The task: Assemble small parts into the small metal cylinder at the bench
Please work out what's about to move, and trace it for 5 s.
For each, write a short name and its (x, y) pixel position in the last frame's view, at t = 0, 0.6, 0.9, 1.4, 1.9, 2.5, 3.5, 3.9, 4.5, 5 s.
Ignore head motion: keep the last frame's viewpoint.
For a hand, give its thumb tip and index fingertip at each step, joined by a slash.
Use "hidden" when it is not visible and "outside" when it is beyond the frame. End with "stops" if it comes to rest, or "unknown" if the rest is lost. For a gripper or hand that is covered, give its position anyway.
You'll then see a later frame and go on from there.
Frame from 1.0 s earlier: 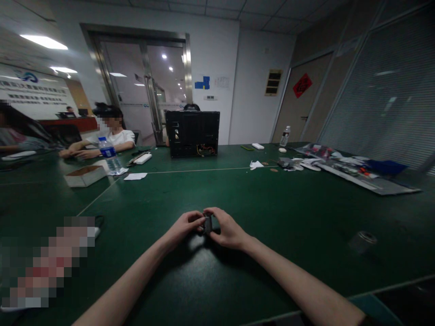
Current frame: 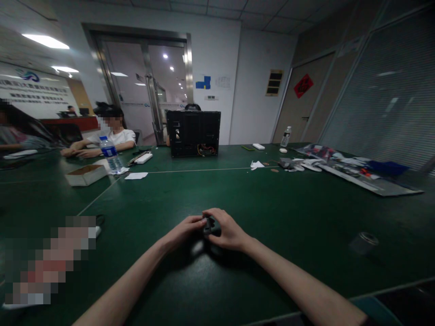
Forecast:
left hand: (208, 223)/(213, 225) (208, 222)/(214, 220) (207, 223)/(211, 222) (206, 226)/(205, 220) (204, 231)/(204, 222) (206, 231)/(205, 224) stops
right hand: (209, 236)/(203, 216) (210, 234)/(204, 215) (211, 234)/(203, 215) (217, 228)/(201, 216) (214, 226)/(202, 219) (210, 231)/(205, 222) (212, 221)/(209, 219) (218, 222)/(214, 221) (217, 226)/(214, 225) (217, 222)/(214, 219)

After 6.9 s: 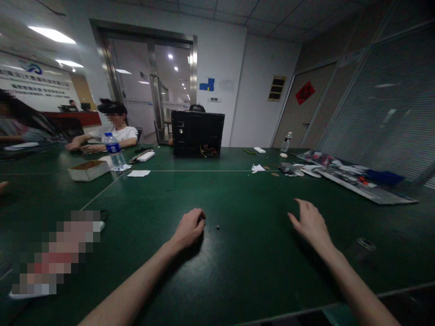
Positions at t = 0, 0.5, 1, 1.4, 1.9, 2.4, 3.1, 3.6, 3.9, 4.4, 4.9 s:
small metal cylinder with wire: (295, 211) (320, 220) stops
tiny metal part: (218, 227) (215, 226) (211, 225) (214, 216) (215, 213) (215, 211) (216, 210) (216, 210) hidden hidden hidden
right hand: (290, 214)/(296, 201) (219, 230)/(214, 227) (211, 227)/(211, 227) (216, 217)/(214, 215) (218, 212)/(214, 214) (219, 211)/(216, 213) (219, 214)/(217, 211) (220, 215)/(217, 211) (215, 220)/(215, 218) (322, 206)/(321, 203) (324, 216)/(322, 215)

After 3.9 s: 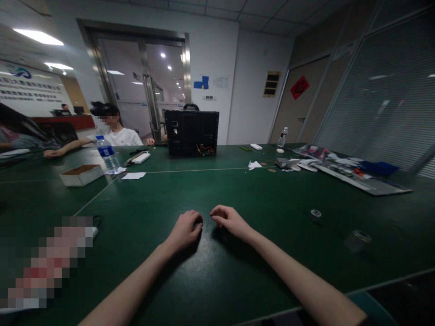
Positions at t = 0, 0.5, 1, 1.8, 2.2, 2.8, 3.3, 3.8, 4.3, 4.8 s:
larger metal cylinder: (358, 240) (358, 240) (358, 240) (358, 240) (358, 240) (330, 231) (218, 229) (208, 229) stops
left hand: (201, 224)/(203, 225) (201, 224)/(203, 225) (202, 225)/(203, 226) (201, 224)/(203, 226) (202, 225)/(204, 226) (202, 225)/(203, 226) (200, 222)/(202, 224) (201, 222)/(202, 225) (203, 221)/(203, 226) (211, 232)/(206, 227)
right hand: (211, 220)/(211, 218) (318, 200)/(317, 198) (320, 210)/(318, 210) (319, 208)/(318, 209) (318, 211)/(317, 209) (332, 228)/(330, 224) (224, 235)/(212, 218) (209, 240)/(202, 220) (206, 240)/(203, 222) (208, 243)/(204, 228)

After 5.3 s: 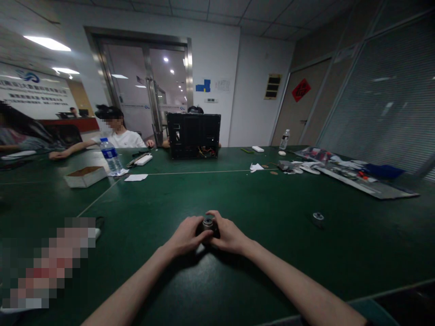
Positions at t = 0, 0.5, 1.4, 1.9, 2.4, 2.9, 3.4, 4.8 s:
left hand: (210, 232)/(208, 229) (210, 223)/(210, 228) (203, 215)/(201, 244) (205, 216)/(206, 233) (201, 215)/(205, 234) (201, 216)/(200, 234) (202, 216)/(202, 228) (202, 217)/(204, 231)
right hand: (208, 241)/(206, 216) (208, 247)/(205, 213) (204, 235)/(201, 222) (204, 233)/(204, 217) (201, 237)/(202, 219) stops

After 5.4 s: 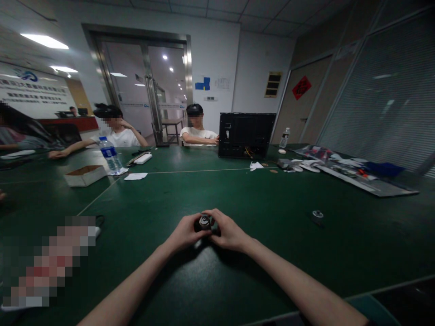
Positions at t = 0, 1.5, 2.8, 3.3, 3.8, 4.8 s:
larger metal cylinder: (205, 224) (210, 227) (355, 241) (354, 238) stops
tiny metal part: hidden hidden (217, 231) (217, 231) (216, 226) (214, 215)
left hand: (210, 232)/(211, 220) (212, 238)/(207, 229) (216, 248)/(209, 227) stops
right hand: (213, 236)/(203, 215) (220, 232)/(214, 228) (342, 237)/(354, 237) (313, 223)/(323, 208) (219, 232)/(213, 231) (217, 217)/(213, 215)

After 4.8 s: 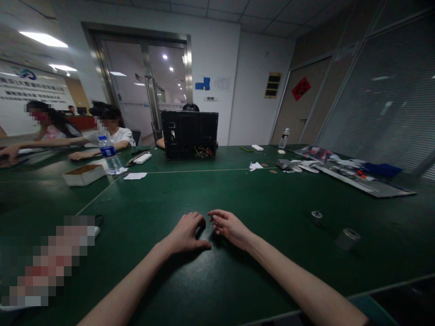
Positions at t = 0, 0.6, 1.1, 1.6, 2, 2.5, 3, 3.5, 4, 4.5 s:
right hand: (213, 218)/(210, 215) (214, 213)/(210, 218) (214, 213)/(210, 218) (213, 216)/(209, 216) (213, 219)/(209, 213) (213, 219)/(211, 216) (238, 219)/(232, 219) (355, 238)/(357, 234) unknown

